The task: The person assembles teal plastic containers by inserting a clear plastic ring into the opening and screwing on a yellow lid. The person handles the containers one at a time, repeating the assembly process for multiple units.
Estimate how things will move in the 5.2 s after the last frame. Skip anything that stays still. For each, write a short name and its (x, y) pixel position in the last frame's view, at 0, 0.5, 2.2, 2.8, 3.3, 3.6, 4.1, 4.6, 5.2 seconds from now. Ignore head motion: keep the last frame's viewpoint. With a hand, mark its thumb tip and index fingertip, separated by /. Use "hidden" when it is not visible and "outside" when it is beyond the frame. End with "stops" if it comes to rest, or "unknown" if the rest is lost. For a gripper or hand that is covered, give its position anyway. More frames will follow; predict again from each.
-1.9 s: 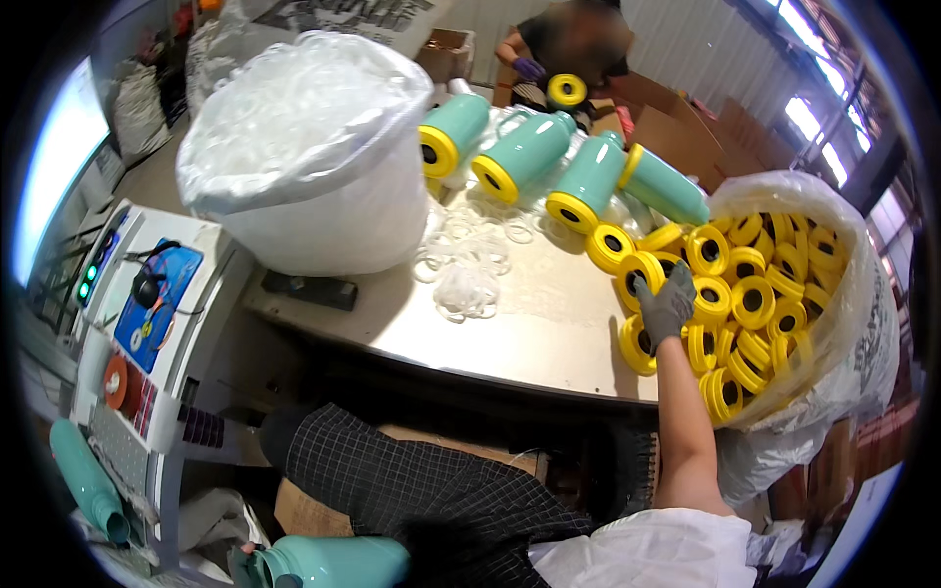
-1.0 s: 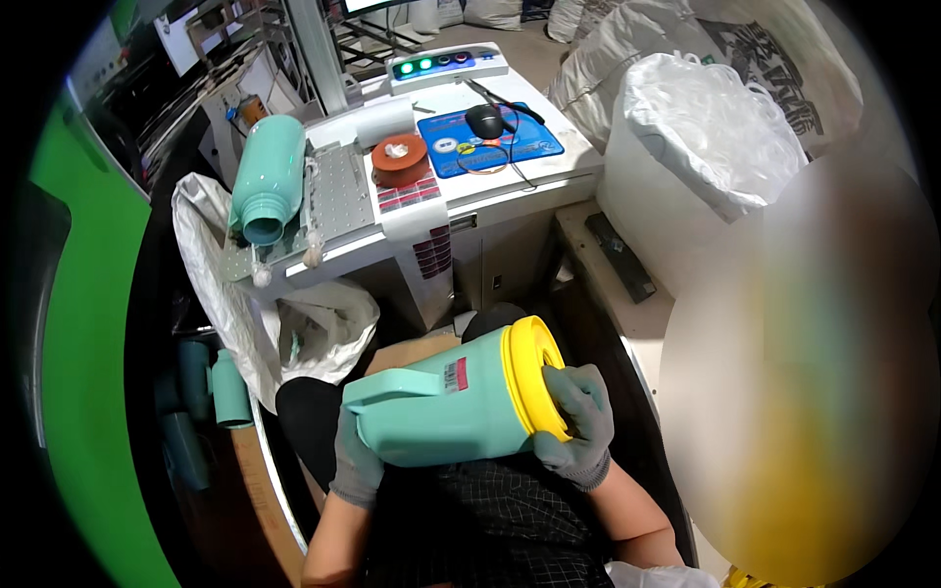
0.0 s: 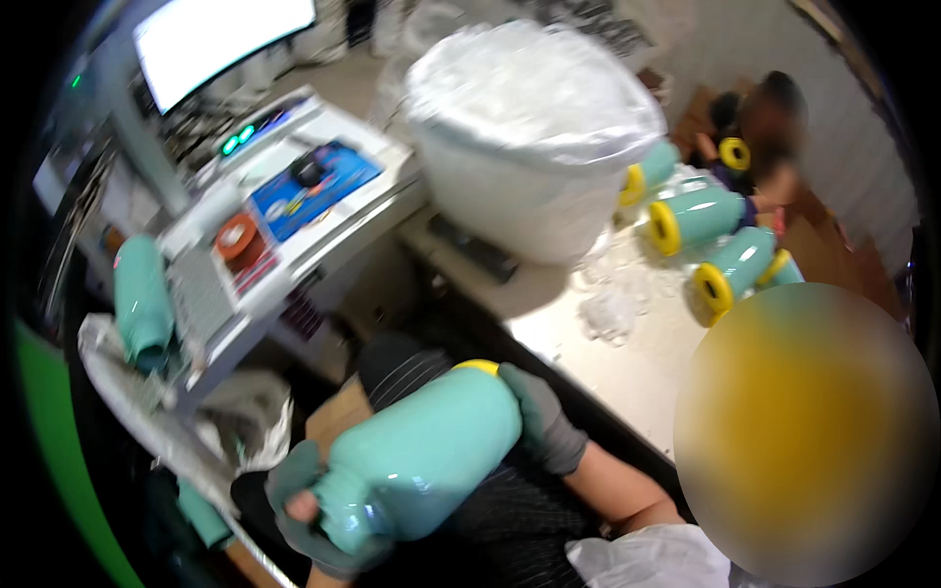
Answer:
teal plastic container with handle: (419, 456) (701, 206) hidden (685, 167) stops
teal plastic container with handle: hidden hidden (397, 474) (374, 510) (366, 515) (361, 534) (358, 509) (384, 484) (371, 488)
yellow lid with black center: (479, 369) (658, 275) hidden (668, 178) stops
left hand: (352, 513)/(297, 453) (494, 462)/(449, 370) (341, 533)/(301, 509) (478, 503)/(449, 433) (429, 529)/(393, 463) (418, 564)/(396, 510) (381, 518)/(351, 472) (396, 498)/(378, 439) (388, 504)/(360, 440)
right hand: (510, 367)/(481, 372) (637, 267)/(658, 240) (447, 438)/(441, 423) (476, 500)/(469, 486) (487, 492)/(468, 483) (325, 434)/(317, 413) (612, 271)/(632, 255) (631, 299)/(637, 291) (677, 301)/(682, 296)

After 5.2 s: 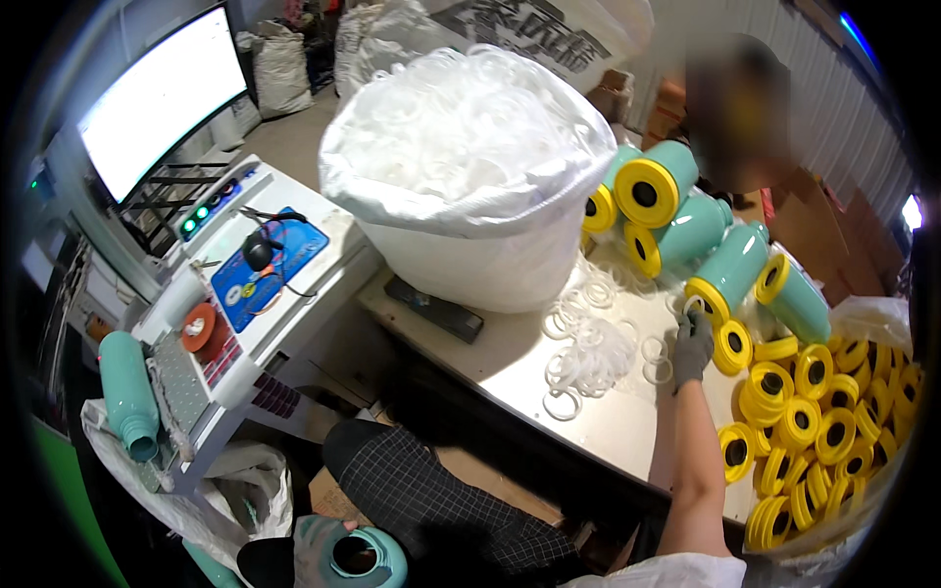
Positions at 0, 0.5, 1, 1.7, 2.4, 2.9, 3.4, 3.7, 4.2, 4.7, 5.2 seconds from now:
teal plastic container with handle: (126, 391) (126, 391) (126, 391) (126, 391) (126, 391) (126, 391) (126, 391) (126, 391) (126, 391) (126, 395) outside
teal plastic container with handle: (362, 559) (345, 570) (328, 582) (332, 580) (402, 562) (425, 437) (399, 448) (404, 448) (405, 453) (330, 403) (129, 400)
clear plastic ring: (679, 306) (336, 549) (333, 562) (329, 579) hidden hidden hidden hidden hidden hidden hidden
small red sticker label: hidden hidden hidden hidden hidden hidden (262, 406) (296, 451) (355, 447) (290, 376) hidden
left hand: (382, 571)/(345, 517) (363, 574)/(349, 555) (345, 575)/(327, 555) (338, 570)/(331, 560) (412, 567)/(355, 527) (282, 418)/(270, 406) (271, 412)/(262, 403) (303, 456)/(298, 451) (346, 452)/(345, 451) (166, 450)/(147, 427) outside/(251, 581)
right hand: (676, 323)/(682, 316) (370, 563)/(349, 549) outside/(346, 573) outside/(358, 584) (489, 538)/(482, 494) (489, 505)/(524, 424) (459, 524)/(499, 439) (461, 525)/(502, 442) (462, 527)/(499, 447) (411, 485)/(443, 383) (185, 448)/(134, 405)

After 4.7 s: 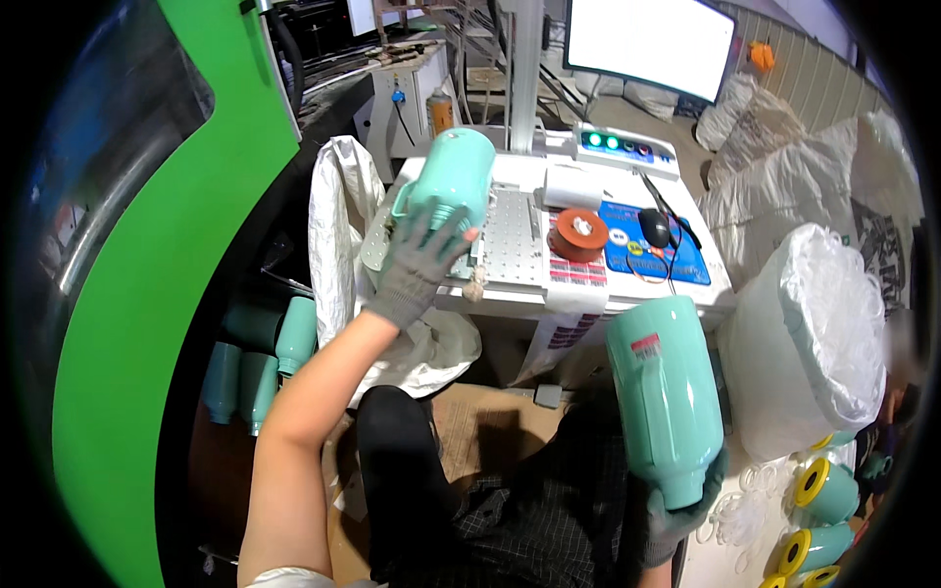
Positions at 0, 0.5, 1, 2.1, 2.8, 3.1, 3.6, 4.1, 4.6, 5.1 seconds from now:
teal plastic container with handle: (450, 184) (446, 482) (485, 499) (498, 498) (503, 498) (492, 473) (508, 475) (568, 482) (609, 497) (580, 497)
teal plastic container with handle: (665, 397) (481, 199) (481, 183) (462, 188) stops
yellow lid with black center: outside outside outside outside (615, 507) (627, 511) (623, 485) (662, 460) (684, 494) (654, 543)
small red sticker label: (645, 347) hidden hidden hidden hidden (517, 502) (526, 469) (622, 515) hidden hidden
left hand: (446, 261)/(468, 233) (487, 514)/(463, 455) (495, 508)/(484, 452) (479, 465)/(497, 406) (469, 470)/(471, 418) (395, 409)/(417, 413) (430, 435)/(459, 436) (465, 478)/(472, 456) (492, 446)/(504, 430) (489, 424)/(511, 405)
right hand: (653, 495)/(722, 454) (486, 286)/(499, 213) (455, 257)/(452, 204) outside (644, 503)/(649, 496) (597, 527)/(627, 504) (582, 530)/(623, 486) (668, 478)/(642, 462) (682, 520)/(665, 499) (735, 524)/(714, 473)

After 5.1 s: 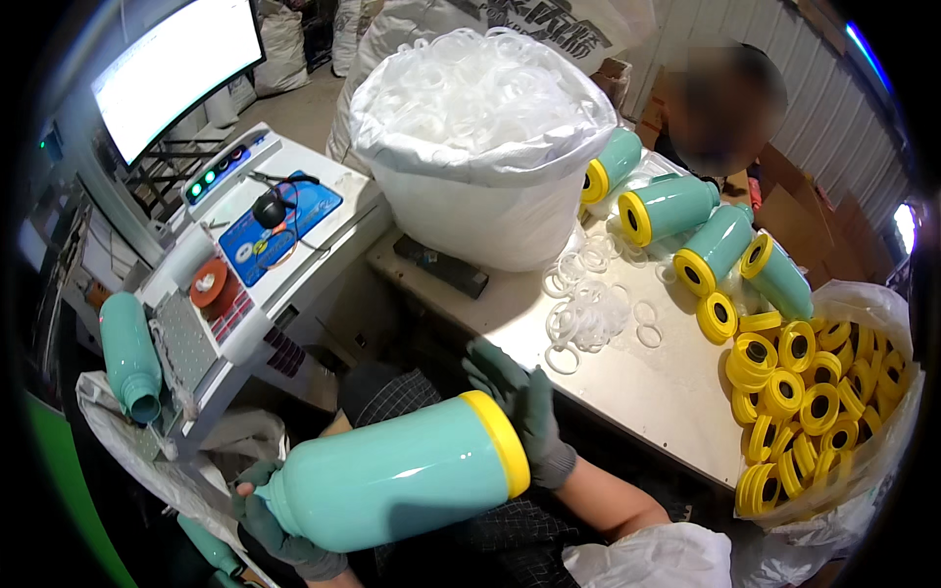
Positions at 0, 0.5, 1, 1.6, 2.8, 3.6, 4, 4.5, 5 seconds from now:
teal plastic container with handle: (385, 478) (484, 442) (665, 167) hidden hidden hidden hidden hidden hidden
teal plastic container with handle: (209, 542) (209, 542) (209, 542) (214, 557) (337, 526) (306, 551) (365, 517) (368, 507) (335, 520)
yellow lid with black center: (498, 442) (566, 388) (637, 207) hidden hidden hidden hidden hidden hidden
clear plastic ring: (562, 357) (562, 357) (562, 357) (562, 357) (562, 357) (562, 357) (562, 357) (460, 380) (342, 516)
left hand: (261, 501)/(257, 475) (408, 485)/(375, 448) (318, 482)/(279, 466) (253, 572)/(258, 570) (459, 524)/(420, 456) (399, 576)/(359, 520) (371, 526)/(339, 478) (399, 520)/(313, 455) (381, 531)/(349, 521)
right hand: (551, 359)/(485, 337) (585, 396)/(551, 387) (610, 168)/(606, 164) (432, 338)/(439, 299) (450, 509)/(440, 501) (305, 465)/(291, 423) (581, 370)/(582, 365) (478, 407)/(477, 400) (381, 553)/(348, 519)

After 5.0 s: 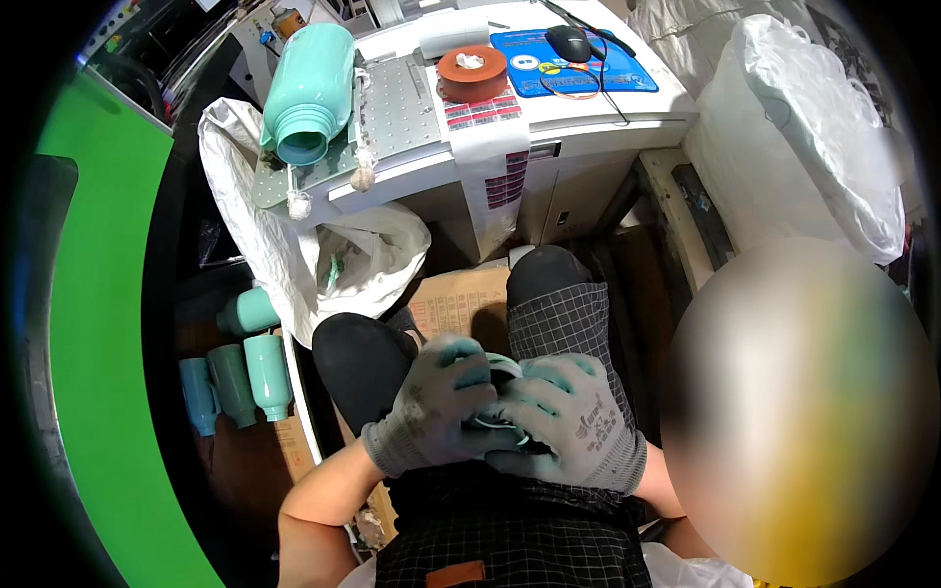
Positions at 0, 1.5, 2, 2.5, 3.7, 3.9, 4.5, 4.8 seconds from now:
teal plastic container with handle: (309, 91) (309, 91) (309, 91) (309, 91) (309, 91) (296, 88) (439, 429) (434, 421)
teal plastic container with handle: (493, 404) (579, 428) (649, 321) (638, 317) (644, 325) (628, 237) (267, 97) (274, 97)
small red sticker label: hidden hidden hidden (481, 189) (620, 276) (593, 168) hidden hidden
left hand: (511, 433)/(488, 404) (570, 469)/(570, 391) (502, 219)/(483, 195) (493, 199)/(479, 181) (443, 264)/(409, 240) (310, 163)/(311, 124) (467, 420)/(425, 349) (463, 420)/(428, 350)
right hand: (499, 458)/(499, 406) (655, 437)/(641, 412) (646, 423)/(714, 369) (620, 423)/(697, 366) (628, 437)/(706, 375) (633, 373)/(725, 295) (349, 167)/(303, 108) (323, 143)/(287, 127)

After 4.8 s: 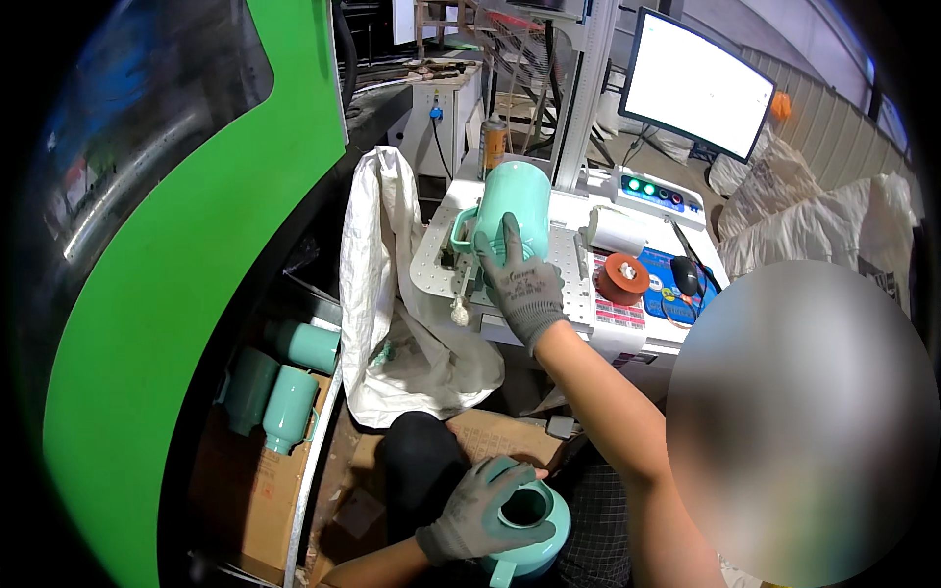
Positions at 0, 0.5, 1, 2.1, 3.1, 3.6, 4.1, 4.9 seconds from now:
teal plastic container with handle: (526, 526) (546, 529) (529, 522) (544, 499) (600, 534) (588, 541) (796, 548) hidden
yellow lid with black center: outside outside outside (700, 506) (696, 563) (670, 584) (739, 547) hidden
small red sticker label: hidden hidden hidden (555, 488) (605, 579) outside hidden hidden
left hand: (546, 530)/(541, 474) (502, 511)/(522, 453) (502, 480)/(519, 432) (481, 479)/(488, 467) (518, 466)/(527, 459) (513, 445)/(538, 446) (638, 568)/(674, 510) (280, 442)/(291, 447)
right hand: (503, 271)/(480, 236) (541, 397)/(563, 358) outside (627, 556)/(666, 511) (787, 545)/(783, 456) (756, 528)/(732, 473) (728, 560)/(753, 550) (703, 484)/(711, 468)

